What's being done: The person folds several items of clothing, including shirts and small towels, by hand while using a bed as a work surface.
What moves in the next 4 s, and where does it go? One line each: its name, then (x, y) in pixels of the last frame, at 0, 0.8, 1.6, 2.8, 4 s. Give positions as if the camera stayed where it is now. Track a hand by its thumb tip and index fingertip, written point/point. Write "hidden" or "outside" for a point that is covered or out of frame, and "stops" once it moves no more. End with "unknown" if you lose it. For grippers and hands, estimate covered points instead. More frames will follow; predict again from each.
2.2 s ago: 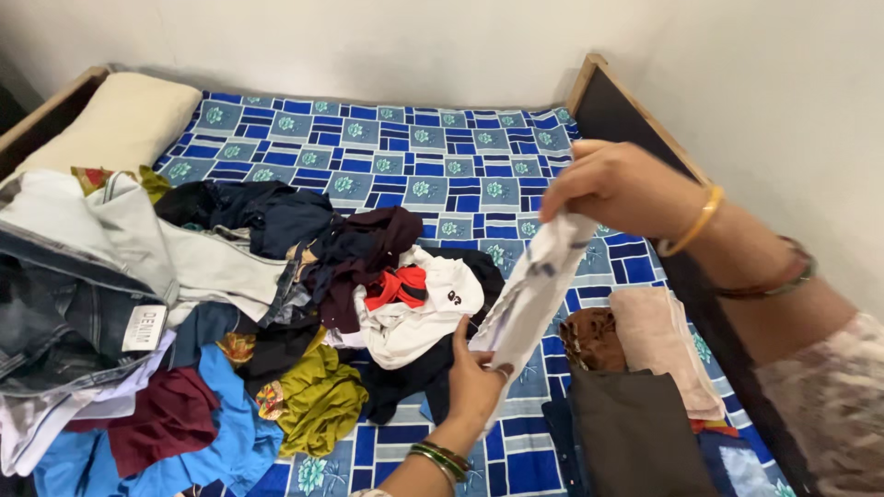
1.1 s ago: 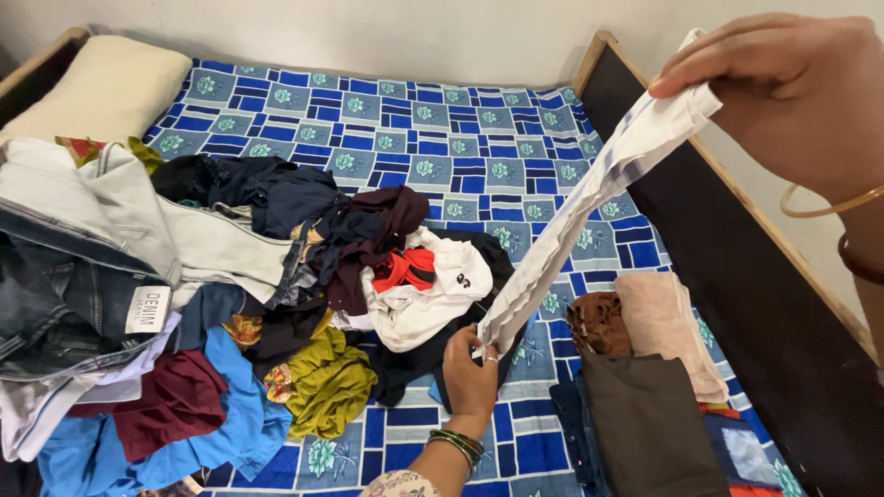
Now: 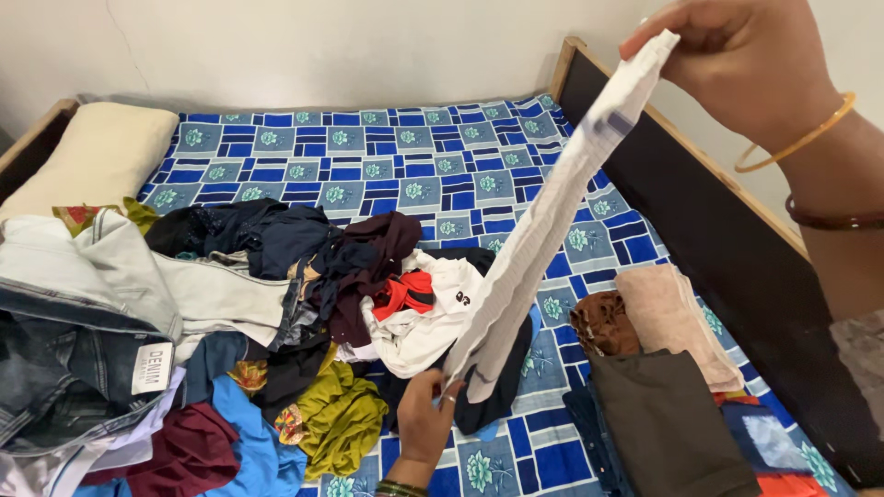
white handkerchief with blue stripes: (548, 221) (549, 221) (572, 253) (534, 343) (489, 358)
left hand: (459, 384)/(441, 380) (504, 377)/(481, 357) (451, 393)/(449, 377) (386, 421)/(397, 389) (393, 365)/(377, 316)
right hand: (639, 60)/(630, 54) (631, 54)/(613, 50) (675, 100)/(672, 94) (665, 286)/(635, 271) (597, 317)/(588, 281)

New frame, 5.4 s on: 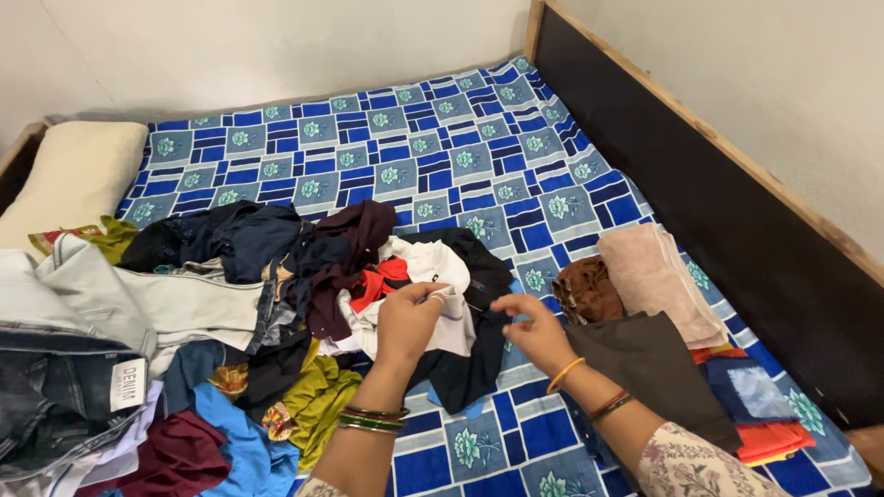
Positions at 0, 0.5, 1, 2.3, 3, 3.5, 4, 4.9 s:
white handkerchief with blue stripes: (445, 318) (444, 331) (436, 348) (450, 400) (440, 383) (451, 381) (448, 401) (477, 336)
left hand: (439, 295)/(442, 284) (403, 296)/(409, 289) (345, 325)/(328, 286) (424, 379)/(439, 362) (426, 381)/(441, 359) (432, 382)/(437, 354) (397, 369)/(416, 376) (474, 329)/(466, 314)
right hand: (508, 332)/(496, 306) (505, 373)/(507, 346) (516, 334)/(514, 295) (479, 346)/(458, 357) (477, 383)/(468, 329) (485, 361)/(490, 307) (515, 356)/(491, 357) (540, 311)/(549, 224)

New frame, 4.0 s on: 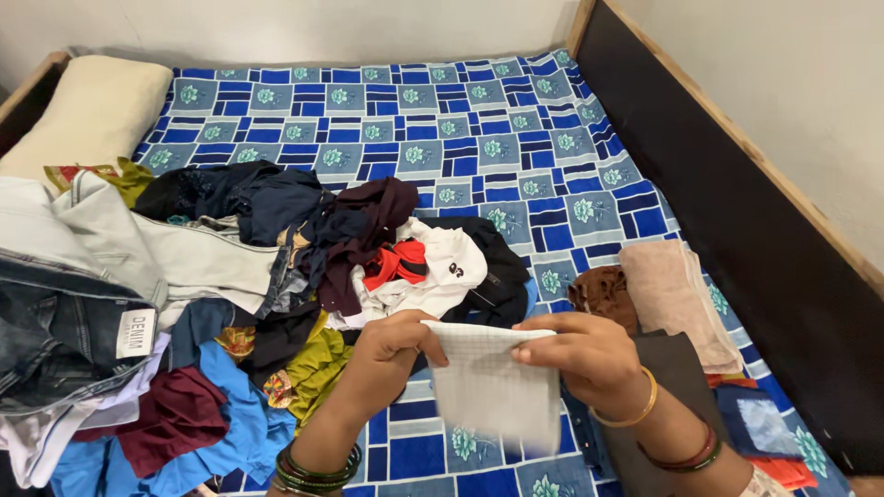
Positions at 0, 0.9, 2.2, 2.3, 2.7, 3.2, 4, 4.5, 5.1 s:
white handkerchief with blue stripes: (495, 382) (560, 317) (873, 327) (840, 344) (798, 451) stops
lavender collared shirt: (113, 402) (113, 402) (113, 402) (113, 402) (113, 402) (113, 402) outside outside outside
left hand: (420, 347)/(439, 355) (510, 317)/(505, 300) (761, 355)/(773, 338) (806, 361)/(816, 342) (773, 365)/(773, 345) (572, 326)/(574, 309) (170, 448)/(156, 417) (105, 393)/(118, 379) (119, 435)/(56, 361)
right hand: (543, 349)/(523, 347) (582, 308)/(602, 221) (809, 377)/(822, 372) (790, 389)/(800, 385) (778, 415)/(781, 412) (623, 343)/(618, 333) (275, 398)/(265, 394) (222, 395)/(213, 359) (179, 371)/(168, 369)

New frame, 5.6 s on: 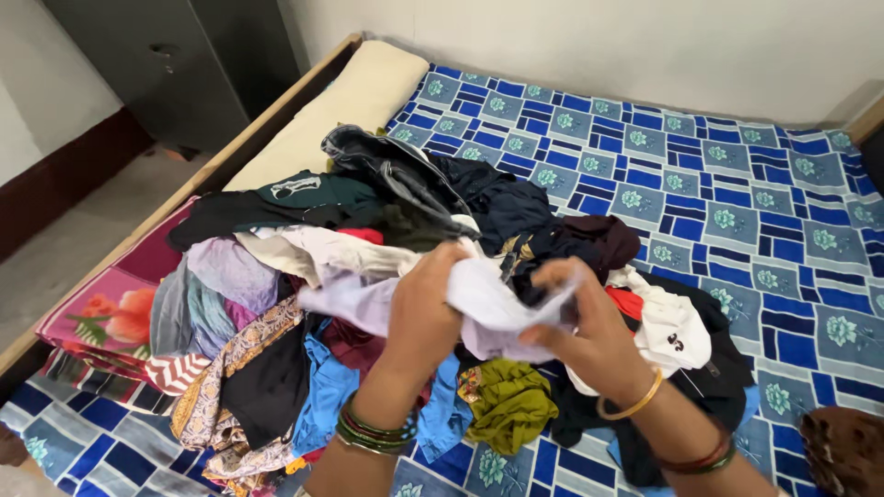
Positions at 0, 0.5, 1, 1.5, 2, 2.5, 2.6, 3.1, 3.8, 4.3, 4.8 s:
lavender collared shirt: (463, 306) (597, 384) (696, 408) (736, 423) (775, 424) (837, 413) (840, 412) (817, 379) (801, 407) (776, 402) (788, 408)
left hand: (466, 278)/(465, 260) (598, 345)/(606, 323) (682, 319)/(684, 314) (712, 358)/(729, 358) (736, 410)/(750, 374) (799, 403)/(795, 378) (801, 394)/(792, 365) (796, 389)/(768, 334) (698, 376)/(722, 359) (667, 336)/(662, 307) (676, 354)/(678, 328)
right hand: (533, 320)/(538, 285) (645, 320)/(621, 300) (686, 396)/(679, 377) (742, 391)/(714, 374) (777, 359)/(756, 354) (821, 384)/(812, 369) (824, 379)/(819, 368) outside/(861, 322) (809, 400)/(835, 306) (764, 375)/(742, 340) (763, 388)/(747, 348)

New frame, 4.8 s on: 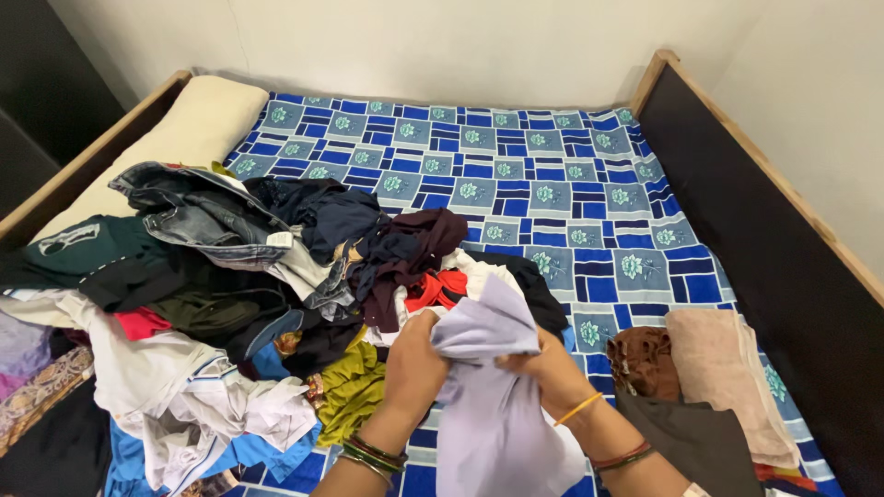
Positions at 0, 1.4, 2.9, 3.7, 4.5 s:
lavender collared shirt: (492, 380) (480, 368) (500, 343) (502, 367) (487, 409)
left hand: (441, 347)/(440, 322) (460, 347)/(455, 329) (400, 339)/(421, 310) (424, 370)/(456, 351) (454, 365)/(453, 359)
right hand: (498, 360)/(492, 326) (519, 302)/(526, 284) (599, 307)/(598, 278) (554, 313)/(536, 305) (499, 393)/(499, 379)

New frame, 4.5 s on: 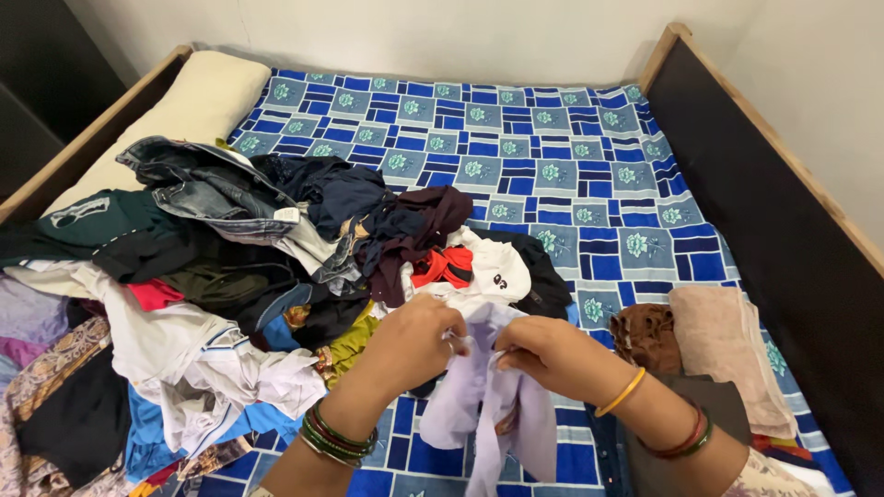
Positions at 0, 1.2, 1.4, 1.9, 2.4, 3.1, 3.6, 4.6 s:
lavender collared shirt: (490, 387) (499, 406) (501, 410) (507, 408) (505, 403) (504, 415) (489, 412) (477, 396)
left hand: (457, 344)/(456, 338) (494, 353)/(502, 349) (494, 348)/(501, 343) (509, 390)/(502, 349) (496, 344)/(501, 334) (493, 353)/(492, 335) (491, 357)/(494, 341) (472, 327)/(454, 321)
right hand: (502, 371)/(502, 358) (515, 361)/(516, 353) (515, 357)/(516, 351) (518, 363)/(520, 344) (523, 345)/(532, 320) (518, 349)/(526, 309) (515, 350)/(531, 314) (494, 367)/(504, 346)

